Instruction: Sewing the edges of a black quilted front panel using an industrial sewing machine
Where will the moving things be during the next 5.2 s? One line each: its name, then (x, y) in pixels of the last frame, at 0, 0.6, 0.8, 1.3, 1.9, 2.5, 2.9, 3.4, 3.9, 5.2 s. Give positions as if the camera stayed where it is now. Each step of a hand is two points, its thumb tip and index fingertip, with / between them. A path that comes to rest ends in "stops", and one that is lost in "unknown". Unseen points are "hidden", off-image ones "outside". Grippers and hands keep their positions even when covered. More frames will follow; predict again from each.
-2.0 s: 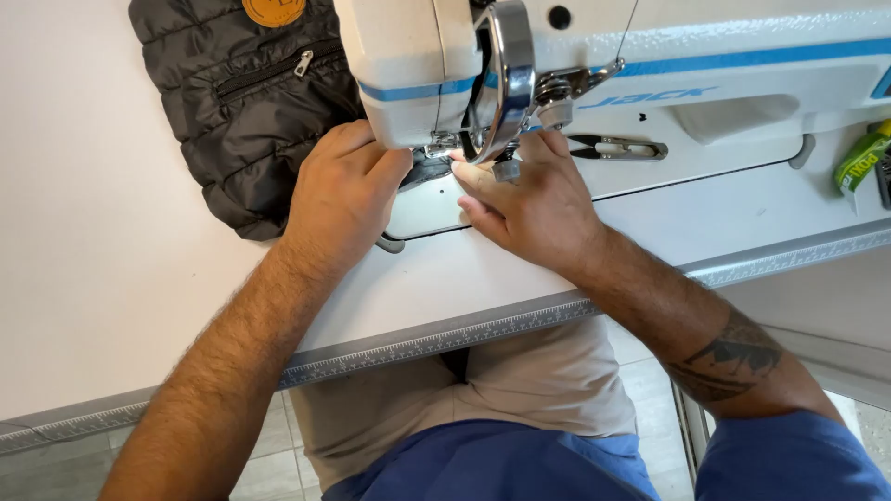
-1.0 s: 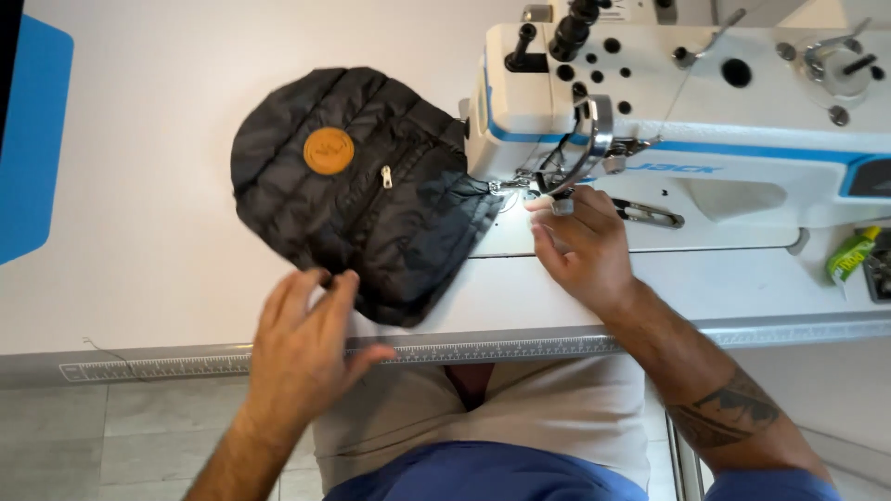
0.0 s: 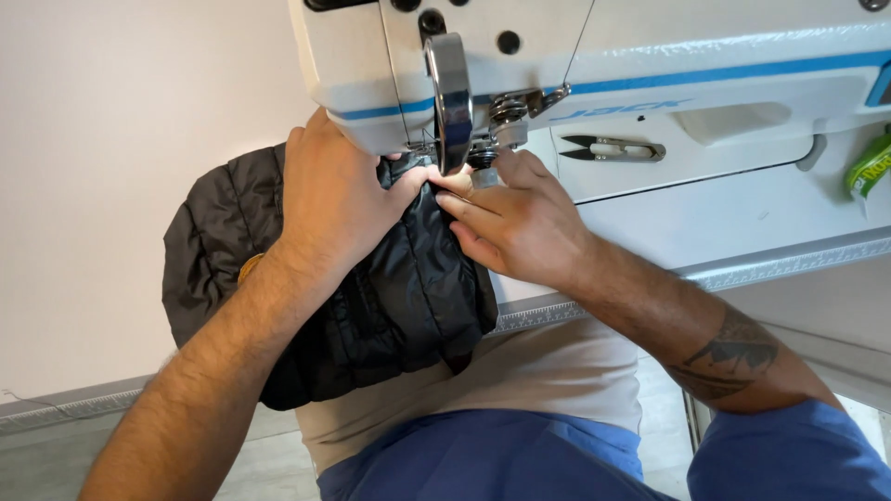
black quilted panel with zipper and tan patch: (331, 269) (329, 265) (327, 267) (317, 269) (304, 266) (295, 252) (293, 261) (283, 240) (288, 240) (282, 221)
left hand: (415, 175)/(391, 161) (400, 158)/(384, 158) (387, 152)/(384, 149) (384, 150)/(378, 153) (431, 268)/(411, 202) (423, 269)/(401, 194) (420, 276)/(395, 205) (413, 262)/(391, 191) (416, 259)/(392, 194) (417, 288)/(410, 273)
right hand: (458, 219)/(441, 198) (455, 221)/(448, 190) (452, 220)/(436, 190) (447, 229)/(426, 199) (443, 236)/(421, 209) (432, 242)/(422, 207) (434, 244)/(420, 214) (429, 231)/(422, 200) (435, 230)/(427, 197) (439, 257)/(438, 255)

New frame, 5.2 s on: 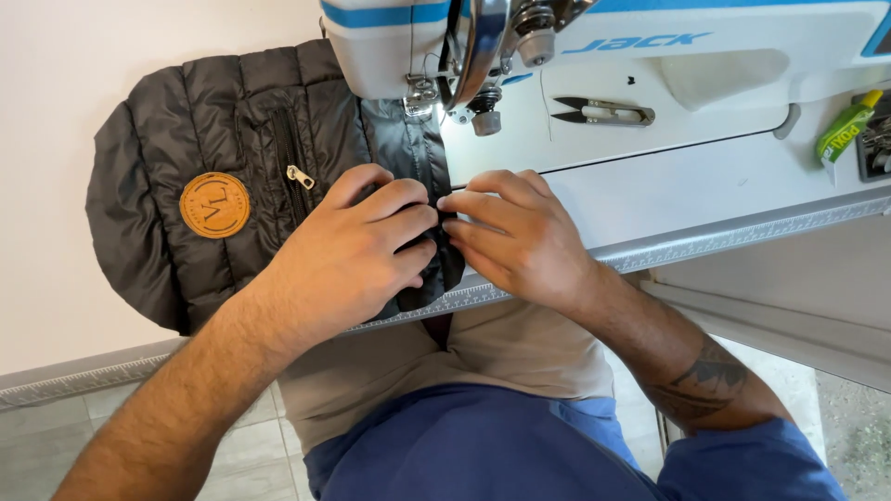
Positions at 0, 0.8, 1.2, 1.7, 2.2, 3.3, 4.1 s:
black quilted panel with zipper and tan patch: (280, 186) (271, 193) (271, 193) (278, 190) (282, 185) (320, 164) (308, 166)
left hand: (425, 261)/(419, 244) (428, 247)/(422, 256) (420, 243)/(414, 258) (432, 245)/(430, 251) (442, 244)/(432, 241) (391, 253)/(332, 210) (361, 248)/(311, 226)
right hand: (450, 227)/(448, 225) (443, 228)/(442, 234) (441, 230)/(441, 230) (453, 230)/(450, 227) (450, 237)/(445, 227) (453, 249)/(479, 229) (457, 234)/(482, 239)

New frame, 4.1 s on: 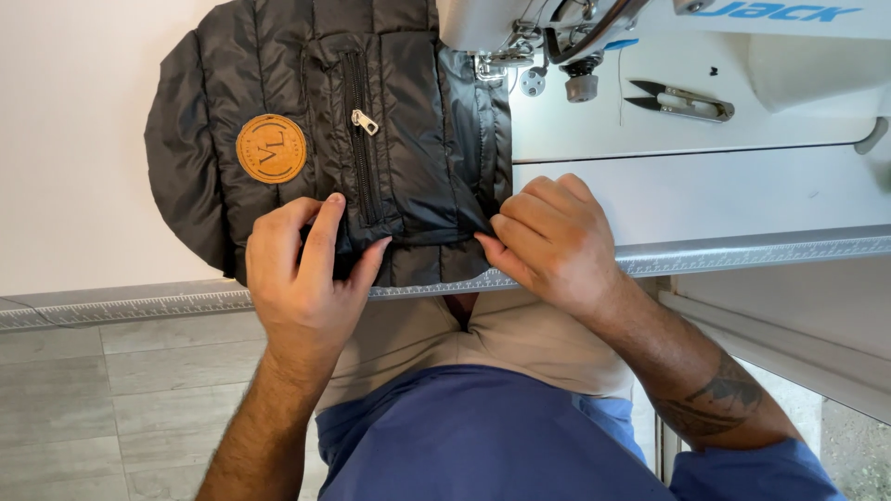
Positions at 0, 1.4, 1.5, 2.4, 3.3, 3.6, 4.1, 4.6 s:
black quilted panel with zipper and tan patch: (338, 139) (298, 146) (294, 143) (292, 140) (298, 147) (298, 151) stops
left hand: (381, 227)/(335, 200) (442, 222)/(437, 235) (439, 217)/(440, 231) (439, 210)/(446, 219) (443, 228)/(452, 226) (446, 230)/(447, 235) stops
right hand: (478, 224)/(503, 232) (467, 240)/(475, 232) (467, 243)/(472, 234) (466, 243)/(469, 230) (475, 213)/(469, 201) (463, 200)/(461, 187) (465, 210)/(457, 195) (466, 208)/(459, 190)

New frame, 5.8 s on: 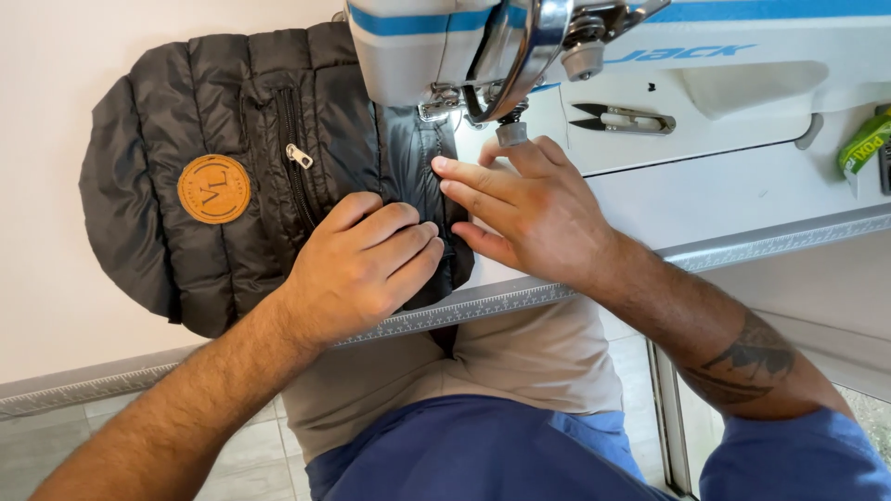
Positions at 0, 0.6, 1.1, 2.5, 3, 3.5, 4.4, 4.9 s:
black quilted panel with zipper and tan patch: (277, 175) (262, 148) (258, 125) (292, 108) (289, 106) (285, 105) (284, 106) (276, 105)
left hand: (433, 237)/(434, 246) (429, 214)/(426, 222) (426, 200)/(422, 205) (448, 170)/(446, 186) (444, 176)/(443, 192) (432, 175)/(430, 192) (429, 178)/(430, 193) (429, 165)/(421, 178)
right hand: (452, 218)/(444, 182) (457, 202)/(450, 178) (458, 180)/(445, 153) (474, 205)/(467, 206) (470, 206)/(466, 202) (468, 208)/(465, 207) (467, 215)/(460, 203) (461, 226)/(457, 199)

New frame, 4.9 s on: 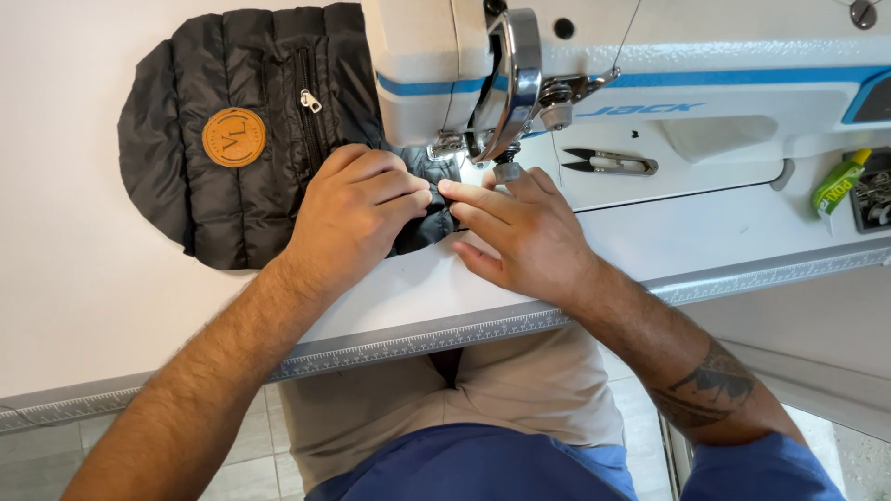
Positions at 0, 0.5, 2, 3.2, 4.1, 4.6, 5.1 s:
black quilted panel with zipper and tan patch: (294, 127) (291, 91) (289, 88) (279, 93) stops
left hand: (428, 178)/(421, 191) (430, 165)/(416, 173) (415, 155)/(411, 161) (413, 160)/(411, 149) (417, 159)/(414, 162) (418, 163)/(424, 159) (413, 166)/(417, 154)
right hand: (457, 236)/(453, 212) (454, 225)/(452, 188) (451, 233)/(439, 194) (450, 234)/(439, 194) (448, 231)/(439, 187) stops

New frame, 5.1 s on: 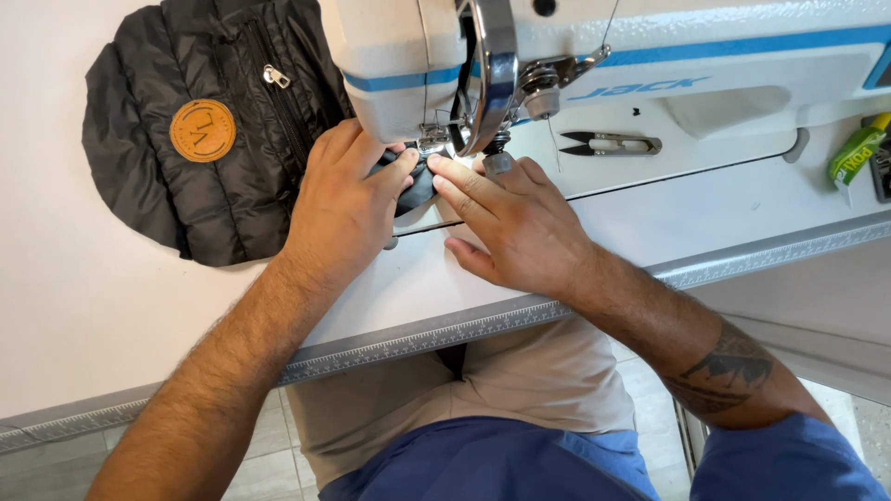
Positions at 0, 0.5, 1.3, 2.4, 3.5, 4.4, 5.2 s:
black quilted panel with zipper and tan patch: (263, 104) (257, 106) (252, 103) (232, 135) (327, 280) (369, 277) (361, 278)
left hand: (406, 167)/(409, 154) (408, 173)/(409, 154) (403, 167)/(403, 146) (263, 285)/(155, 184) (369, 198)/(357, 167) (413, 172)/(395, 162) (389, 151)/(375, 171)
right hand: (448, 235)/(433, 182) (446, 233)/(431, 177) (447, 223)/(440, 172) (483, 201)/(476, 189) (458, 213)/(443, 197) (461, 204)/(458, 189) (449, 215)/(429, 201)

